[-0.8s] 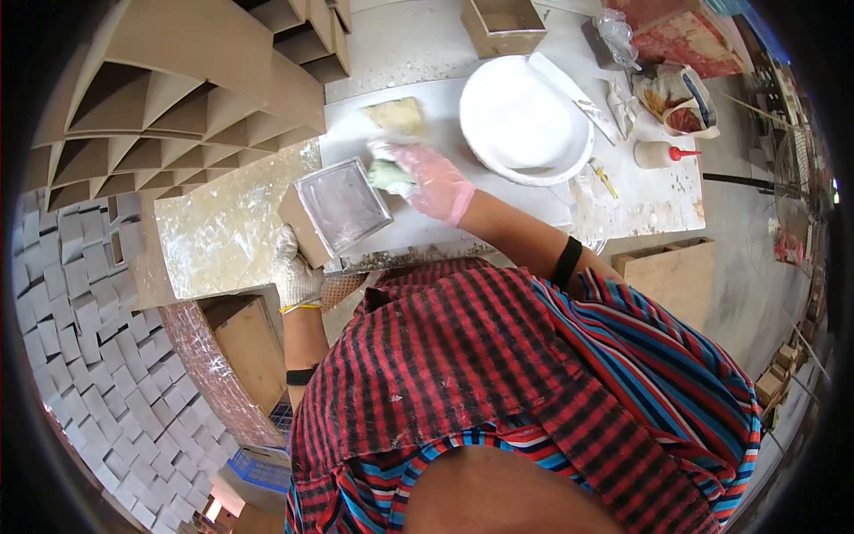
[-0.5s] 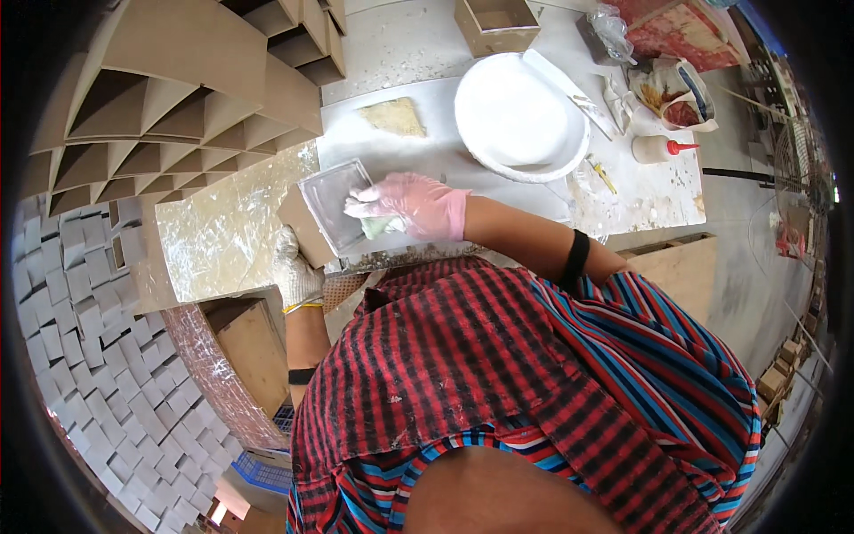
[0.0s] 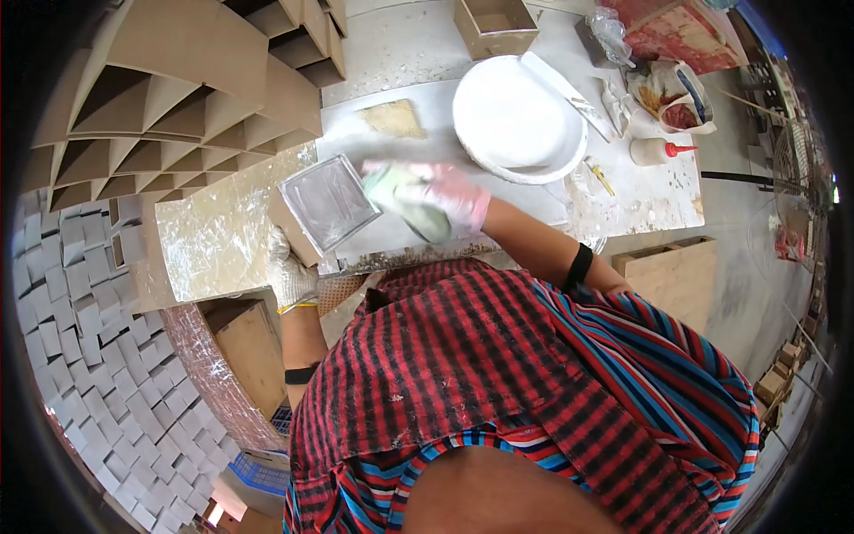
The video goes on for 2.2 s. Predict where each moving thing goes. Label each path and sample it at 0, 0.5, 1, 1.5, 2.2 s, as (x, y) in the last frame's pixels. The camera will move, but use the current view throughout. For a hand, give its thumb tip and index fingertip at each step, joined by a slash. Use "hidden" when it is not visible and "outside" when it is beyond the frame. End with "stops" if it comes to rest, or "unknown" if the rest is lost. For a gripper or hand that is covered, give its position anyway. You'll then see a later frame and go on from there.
small square fiberboard box: (323, 208) (347, 189) (358, 193) (356, 208) (364, 199)
pale green sponge: (408, 203) (429, 163) (403, 189) (392, 211) (421, 205)
left hand: (276, 230)/(284, 217) (373, 222)/(365, 193) (394, 228)/(369, 203) (373, 258)/(329, 204) (372, 239)/(340, 198)
right hand: (402, 200)/(375, 183) (420, 144)/(403, 133) (420, 200)/(393, 174) (383, 218)/(375, 193) (423, 220)/(399, 203)

